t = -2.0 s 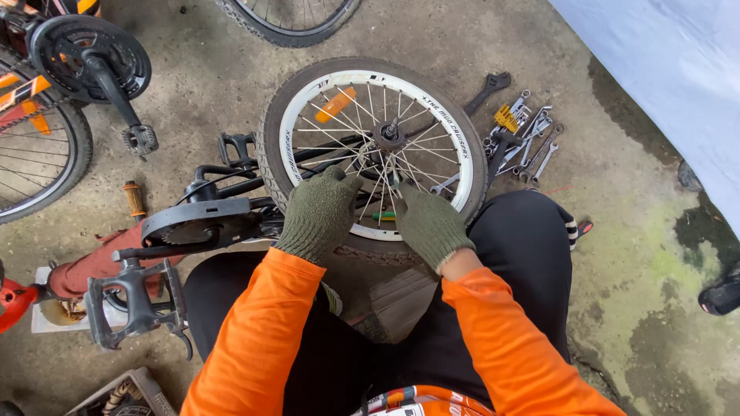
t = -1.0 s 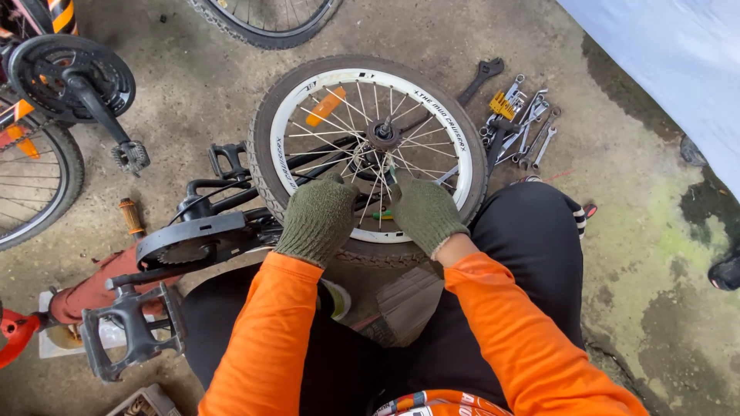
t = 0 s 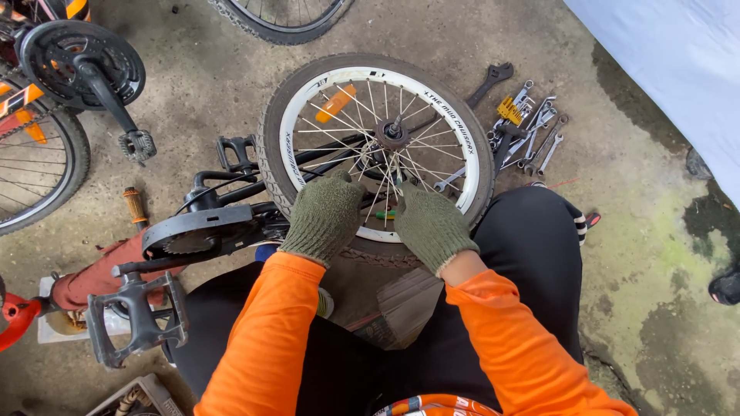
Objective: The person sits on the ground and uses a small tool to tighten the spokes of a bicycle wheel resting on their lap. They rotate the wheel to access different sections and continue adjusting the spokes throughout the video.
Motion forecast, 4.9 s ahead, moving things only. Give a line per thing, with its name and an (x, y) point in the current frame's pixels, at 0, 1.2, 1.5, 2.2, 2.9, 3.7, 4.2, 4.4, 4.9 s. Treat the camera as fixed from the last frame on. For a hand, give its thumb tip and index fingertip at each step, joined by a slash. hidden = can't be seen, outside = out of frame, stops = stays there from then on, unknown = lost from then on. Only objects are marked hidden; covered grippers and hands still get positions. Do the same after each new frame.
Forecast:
white and green toothbrush: (399, 184) (398, 176) (405, 182) (405, 185) (416, 191) (404, 178) (435, 228) (441, 256) (458, 250)
right hand: (402, 204)/(409, 197) (406, 188)/(410, 181) (409, 199)/(417, 184) (411, 204)/(418, 189) (423, 211)/(428, 201) (412, 200)/(415, 186) (456, 252)/(453, 239) (464, 295)/(461, 271) (483, 291)/(484, 268)

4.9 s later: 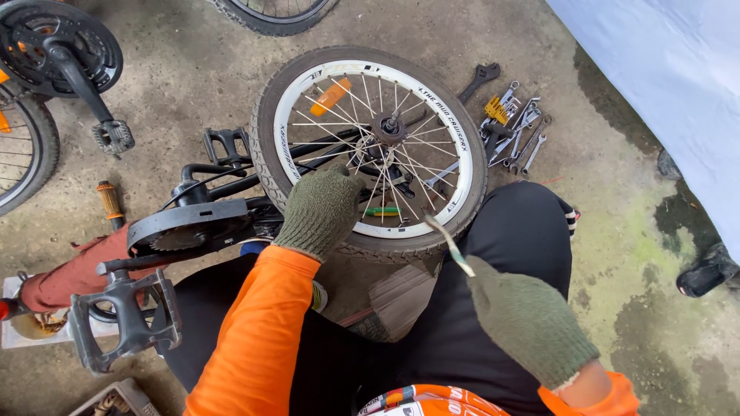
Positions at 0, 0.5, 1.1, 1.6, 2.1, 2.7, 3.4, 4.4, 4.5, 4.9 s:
white and green toothbrush: (452, 246) (397, 249) (402, 177) (391, 169) (394, 172) (398, 178) (396, 174) (432, 161) (423, 157) (405, 160)
right hand: (477, 286)/(477, 263) (415, 293)/(415, 256) (414, 202)/(416, 173) (399, 191)/(402, 186) (405, 192)/(400, 176) (399, 194)/(404, 181) (399, 192)/(400, 179) (459, 174)/(445, 154) (448, 172)/(433, 148) (430, 188)/(425, 155)

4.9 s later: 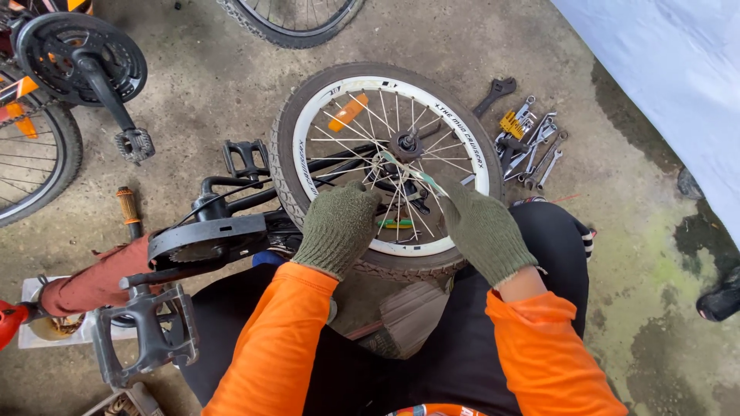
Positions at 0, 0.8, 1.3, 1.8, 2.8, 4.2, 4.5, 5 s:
white and green toothbrush: (421, 177) (400, 179) (399, 181) (396, 180) (405, 173) (387, 175) stops
left hand: (370, 216)/(369, 205) (364, 159)/(357, 143) (365, 160)/(354, 142) (359, 150)/(352, 134) (356, 145)/(349, 126) (354, 144)/(345, 134) (368, 151)/(360, 140) (365, 142)/(353, 132)
right hand: (445, 205)/(440, 173) (433, 218)/(415, 202) (437, 220)/(422, 198) (432, 216)/(411, 201) (435, 209)/(411, 207) (410, 220)/(406, 210) (410, 217)/(406, 199) (408, 216)/(401, 198)

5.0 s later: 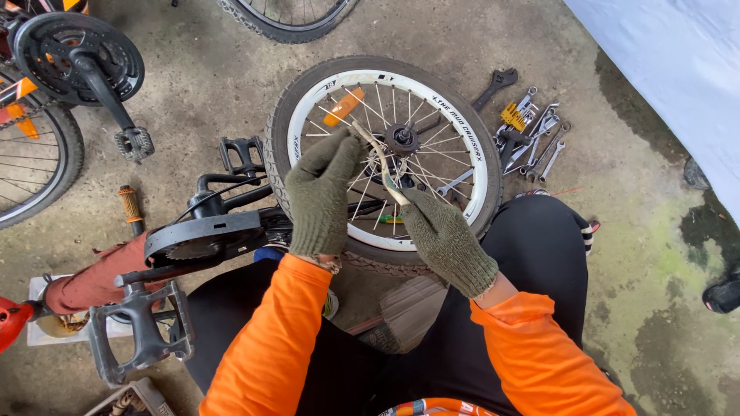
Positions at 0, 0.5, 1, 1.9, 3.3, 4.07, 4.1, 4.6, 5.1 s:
white and green toothbrush: (385, 169) (381, 175) (380, 174) (383, 172) (463, 218) (468, 201) (468, 197) (454, 190) (446, 187)
left hand: (360, 139)/(348, 129) (341, 141)/(331, 130) (344, 144)/(334, 133) (361, 150)/(352, 139) (335, 133)/(326, 116) (362, 148)/(360, 130) stops
right hand: (406, 213)/(399, 194) (402, 213)/(393, 199) (401, 216)/(394, 197) (404, 213)/(395, 193) (488, 246)/(495, 227) (479, 188)/(475, 184) (482, 177)/(474, 177) (442, 193)/(451, 182) (431, 196)/(437, 184)

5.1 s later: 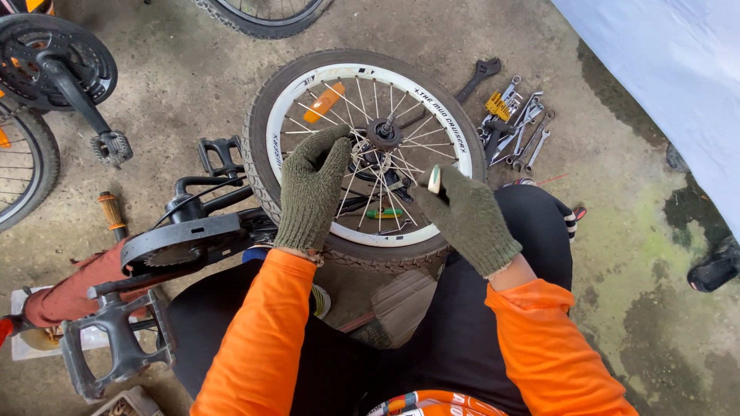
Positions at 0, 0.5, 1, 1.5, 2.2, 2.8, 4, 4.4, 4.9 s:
white and green toothbrush: (434, 183) (441, 190) (456, 193) (448, 194) (451, 197) (463, 202) (447, 209) (461, 211) (463, 203)
left hand: (347, 143)/(346, 128) (345, 145)/(345, 129) (346, 144)/(344, 125) (347, 143)/(343, 126) (350, 142)/(348, 126) (355, 149)/(348, 134) (354, 148)/(351, 129) (360, 152)/(352, 136) (360, 151)/(356, 138)
right hand: (419, 192)/(424, 180) (413, 202)/(430, 179) (421, 207)/(442, 182) (423, 190)/(431, 181) (420, 187)/(424, 177) (436, 181)/(443, 178) (422, 201)/(428, 188) (442, 200)/(430, 198) (433, 195)/(441, 174)

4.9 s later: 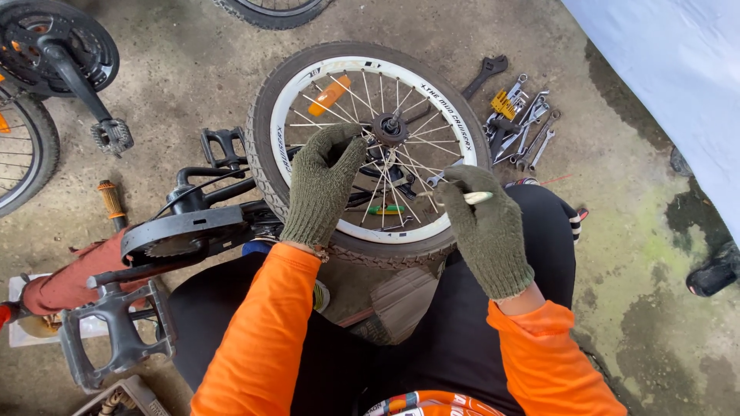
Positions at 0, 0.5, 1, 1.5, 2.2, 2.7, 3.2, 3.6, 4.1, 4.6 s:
white and green toothbrush: (469, 200) (468, 232) (470, 208) (460, 203) (455, 201) (472, 210) (476, 204) (478, 204) (469, 203) (456, 203)
left hand: (366, 144)/(361, 130) (368, 143)/(363, 131) (366, 143)/(364, 129) (366, 142)/(366, 127) (377, 145)/(370, 131) (381, 147)/(370, 134) (374, 142)/(372, 129) (374, 147)/(373, 129) stops
right hand: (439, 191)/(448, 170) (451, 228)/(439, 213) (453, 192)/(439, 180) (442, 185)/(427, 177) (435, 185)/(423, 171) (461, 191)/(447, 172) (471, 178)/(456, 165) (468, 181)/(454, 169) (459, 178)/(452, 162) (436, 190)/(421, 179)

